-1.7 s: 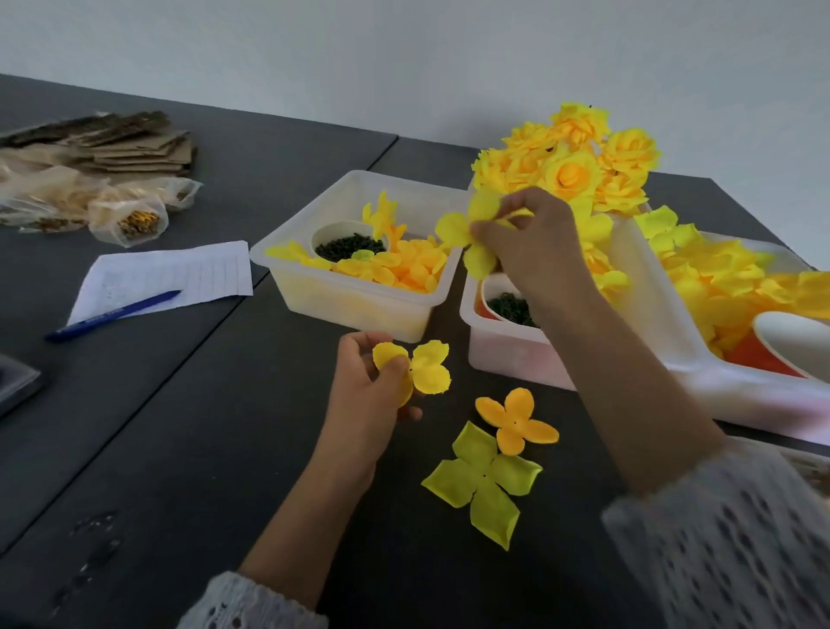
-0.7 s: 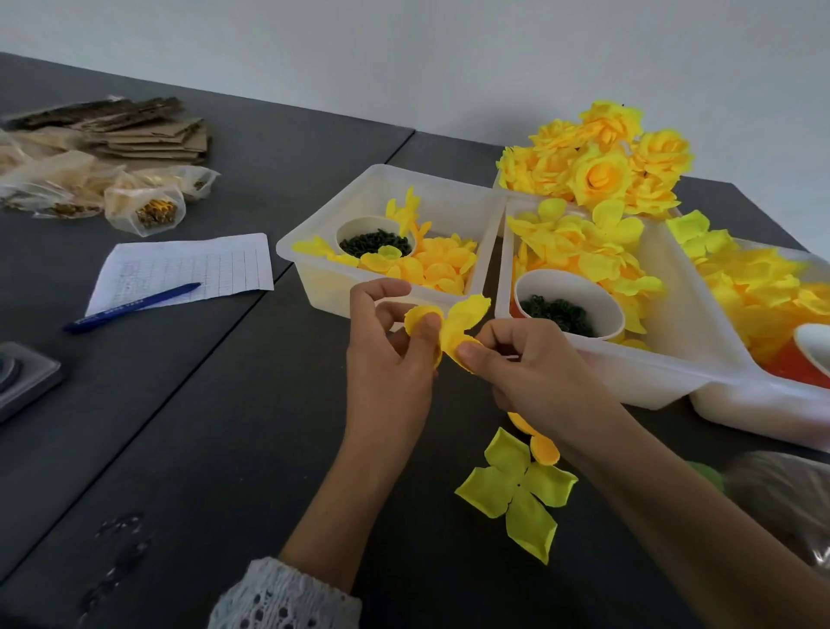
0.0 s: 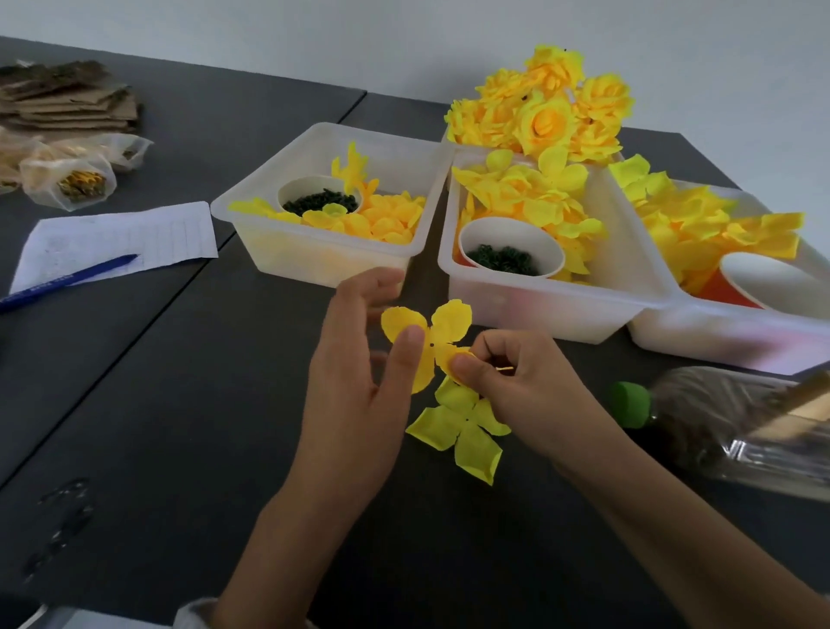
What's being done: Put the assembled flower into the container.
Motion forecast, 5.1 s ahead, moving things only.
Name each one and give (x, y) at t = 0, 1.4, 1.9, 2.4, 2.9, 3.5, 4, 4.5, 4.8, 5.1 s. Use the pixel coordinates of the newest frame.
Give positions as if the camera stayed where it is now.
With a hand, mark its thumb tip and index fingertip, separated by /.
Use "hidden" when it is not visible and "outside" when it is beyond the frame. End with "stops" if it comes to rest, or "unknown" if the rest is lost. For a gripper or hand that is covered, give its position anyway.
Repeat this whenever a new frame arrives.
yellow four-lobed fabric petal: (427, 340) (590, 436) (598, 444) (590, 443) (606, 450) (599, 447) (578, 457) (521, 389) (479, 432) (553, 457)
yellow four-lobed fabric petal: (438, 340) (603, 442) (609, 448) (601, 451) (614, 459) (604, 455) (602, 460) (644, 378) (639, 411) hidden
left hand: (421, 317)/(413, 273) (619, 392)/(611, 393) (601, 394)/(599, 395) (584, 386)/(591, 403) (601, 404)/(608, 402) (600, 406)/(604, 406) (604, 428)/(589, 421) (480, 396)/(497, 421) (454, 425)/(459, 419) (528, 398)/(537, 407)
right hand: (441, 352)/(462, 387) (608, 395)/(588, 401) (603, 456)/(570, 399) (602, 443)/(569, 393) (622, 440)/(593, 401) (599, 440)/(573, 393) (610, 433)/(582, 433) (693, 376)/(680, 401) (658, 362)/(641, 392) (492, 366)/(511, 358)

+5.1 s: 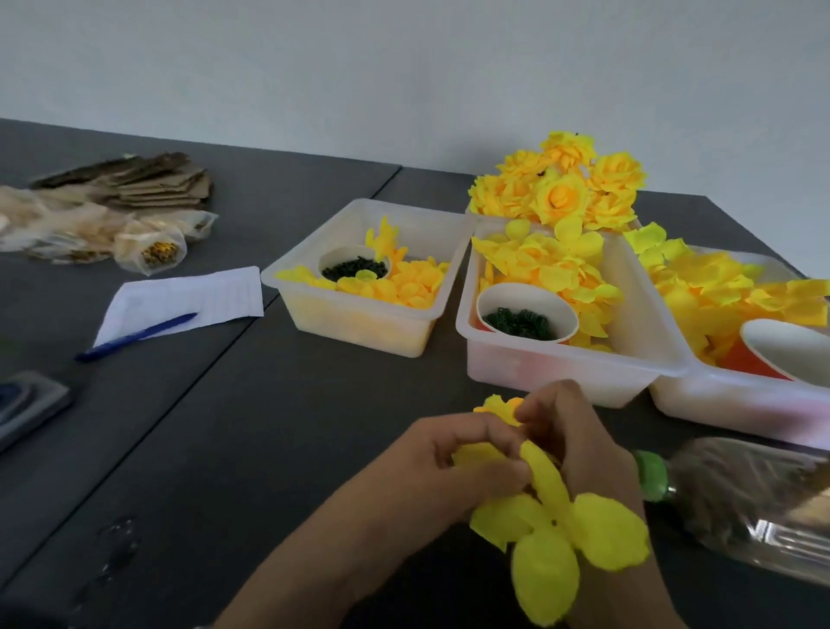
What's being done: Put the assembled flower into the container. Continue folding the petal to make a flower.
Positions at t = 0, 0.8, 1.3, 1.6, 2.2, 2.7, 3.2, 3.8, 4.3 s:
small orange fabric petal: (501, 411) (501, 411) (527, 409) (535, 438) (517, 435) (515, 438) (515, 438) (528, 431) (543, 442)
large yellow-green pointed petal: (483, 495) (483, 495) (500, 506) (517, 501) stops
left hand: (528, 464)/(536, 473) (401, 262)/(394, 258) (535, 451)/(550, 453) (544, 415)/(541, 422) (530, 418)/(529, 413) (526, 422)/(527, 413) (524, 421)/(524, 414) (524, 417)/(520, 423) (529, 419)/(531, 423)
right hand: (501, 430)/(516, 423) (548, 481)/(539, 443) (532, 441)/(541, 428) (540, 418)/(539, 402) (525, 438)/(516, 402) (527, 441)/(514, 403) (527, 438)/(512, 400) (529, 429)/(515, 409) (540, 419)/(544, 412)

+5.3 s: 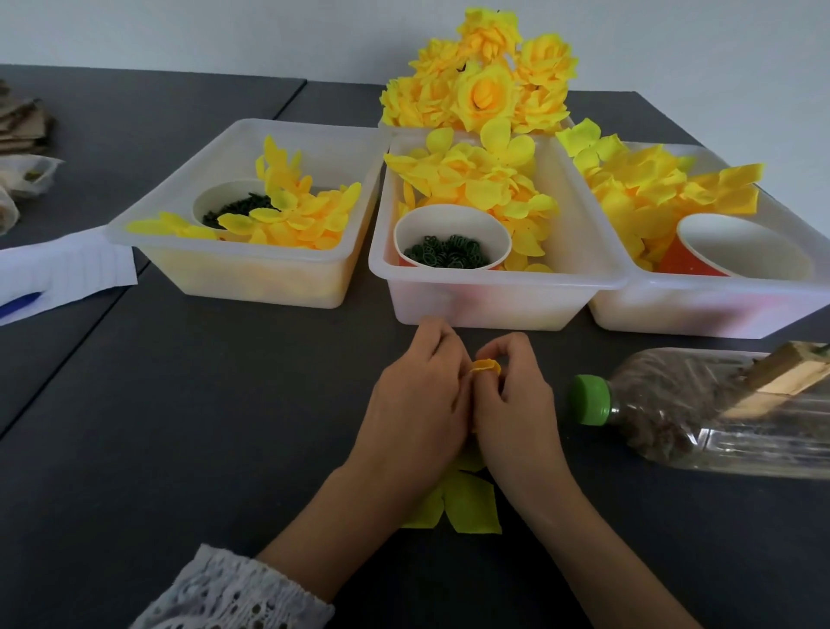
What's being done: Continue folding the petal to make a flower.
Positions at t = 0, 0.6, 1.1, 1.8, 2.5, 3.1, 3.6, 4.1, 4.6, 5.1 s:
small orange fabric petal: (485, 368) (481, 359) (478, 359) (487, 356) (470, 364) (497, 360) (491, 361) (461, 358) (490, 352) (463, 368)
small pale yellow fabric petal: hidden hidden hidden hidden hidden (477, 354) (468, 353) (461, 347) (454, 340) (421, 368)
left hand: (473, 367)/(470, 370) (464, 342)/(462, 349) (452, 333)/(452, 337) (481, 350)/(467, 364) (453, 348)/(452, 368) (465, 347)/(467, 358) (459, 349)/(462, 368) (448, 364)/(442, 345) (452, 344)/(464, 354) (441, 358)/(430, 385)
right hand: (480, 365)/(472, 361) (474, 361)/(479, 340) (464, 350)/(446, 373) (469, 364)/(456, 376) (455, 356)/(464, 378) (478, 360)/(485, 375) (484, 366)/(486, 375) (463, 334)/(463, 366) (505, 322)/(467, 357) (448, 350)/(451, 368)

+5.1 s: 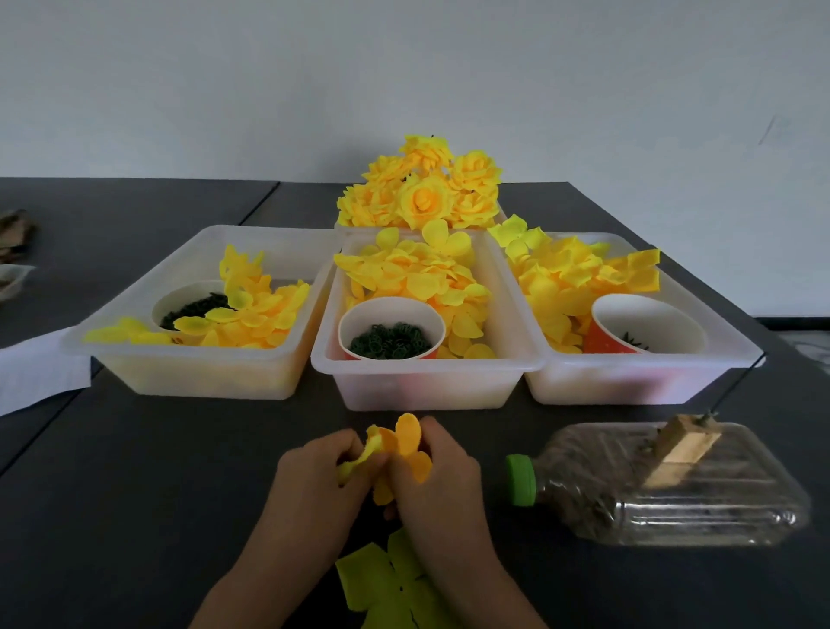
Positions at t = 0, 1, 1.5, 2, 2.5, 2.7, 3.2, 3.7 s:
small orange fabric petal: (401, 455) (420, 434) (422, 435) (420, 435) (417, 437) (408, 444) (404, 452) (268, 216)
small pale yellow fabric petal: (361, 458) (288, 413) (259, 264) hidden hidden hidden hidden hidden
left hand: (381, 446)/(369, 475) (296, 404)/(299, 422) (261, 256)/(253, 279) (252, 281)/(206, 241) (382, 457)/(389, 405) (401, 441)/(393, 401) (397, 431)/(403, 435) (248, 210)/(259, 220)
right hand: (386, 438)/(389, 456) (418, 426)/(417, 437) (415, 424)/(411, 435) (416, 424)/(411, 431) (419, 434)/(406, 436) (413, 435)/(401, 447) (409, 439)/(393, 460) (405, 432)/(394, 430)

